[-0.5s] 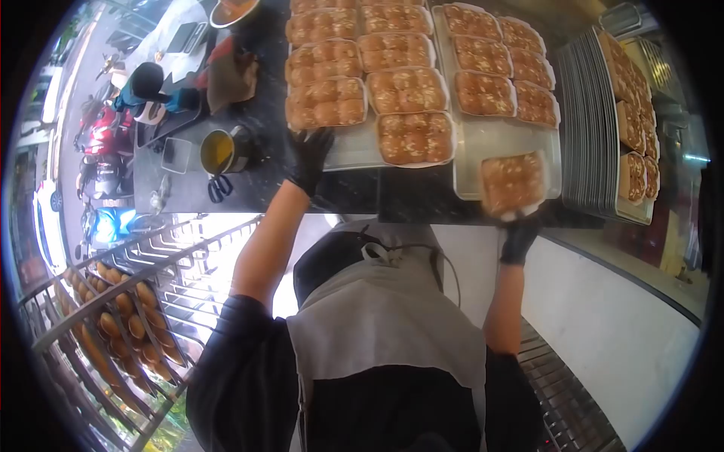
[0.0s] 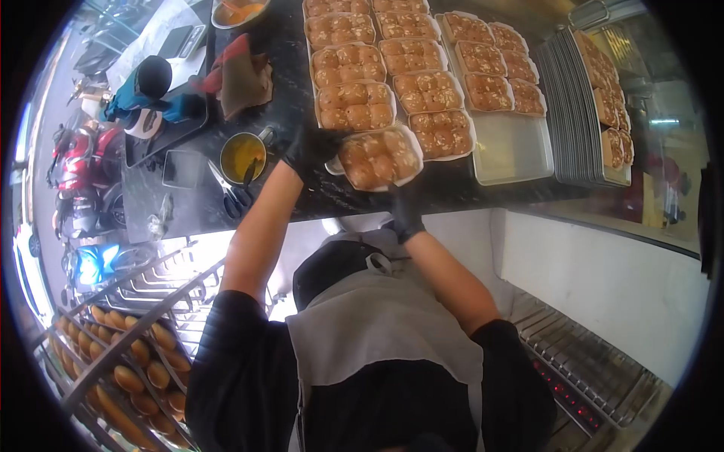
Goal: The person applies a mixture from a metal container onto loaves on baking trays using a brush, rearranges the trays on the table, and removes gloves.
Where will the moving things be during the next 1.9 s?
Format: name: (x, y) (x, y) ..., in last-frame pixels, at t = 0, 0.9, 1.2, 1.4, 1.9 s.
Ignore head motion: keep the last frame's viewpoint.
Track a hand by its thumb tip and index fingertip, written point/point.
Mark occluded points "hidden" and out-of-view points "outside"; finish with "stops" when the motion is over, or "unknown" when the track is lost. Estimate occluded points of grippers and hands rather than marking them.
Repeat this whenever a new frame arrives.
almond-topped bread loaf in white paper liner: (379, 158) (368, 143) stops
red and brown oven mitt: (239, 76) (240, 66) (253, 36) (326, 87) (369, 311)
left hand: (321, 112)/(345, 122) (236, 63)/(217, 61) (255, 28)/(239, 21) (345, 106)/(287, 69) (366, 337)/(340, 332)
right hand: (388, 186)/(391, 176) (412, 193)/(406, 195) (439, 175)/(438, 163) (439, 175)/(450, 104) (389, 326)/(377, 316)

